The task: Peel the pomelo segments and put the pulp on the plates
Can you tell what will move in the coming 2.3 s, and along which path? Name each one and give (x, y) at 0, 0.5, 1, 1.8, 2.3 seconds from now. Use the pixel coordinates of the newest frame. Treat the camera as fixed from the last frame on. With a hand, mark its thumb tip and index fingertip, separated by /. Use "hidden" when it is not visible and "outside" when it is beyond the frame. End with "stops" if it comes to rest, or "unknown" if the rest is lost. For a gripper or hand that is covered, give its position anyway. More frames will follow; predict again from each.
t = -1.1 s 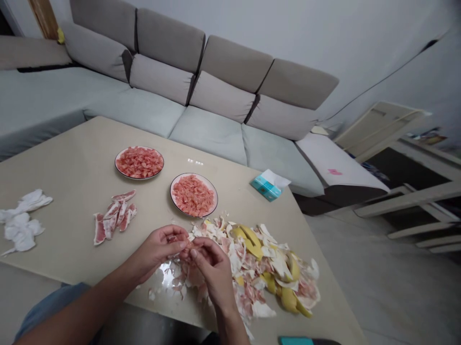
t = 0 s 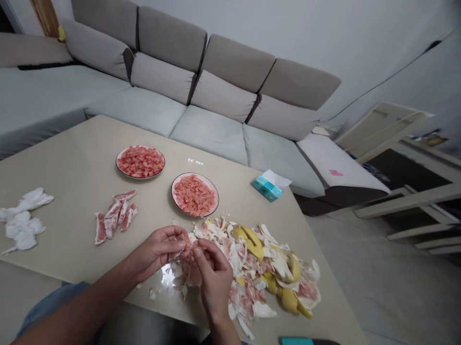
pink pomelo segment: (187, 250) (189, 254) (178, 243) (184, 247) (185, 251)
small piece of pomelo pulp: hidden (199, 253) (197, 208) hidden hidden
left hand: (187, 244)/(187, 237) (192, 251)/(191, 248) (178, 231)/(185, 225) (184, 239)/(188, 235) (186, 242)/(186, 237)
right hand: (197, 248)/(201, 242) (209, 245)/(205, 245) (198, 209)/(199, 205) (194, 244)/(192, 249) (197, 250)/(193, 254)

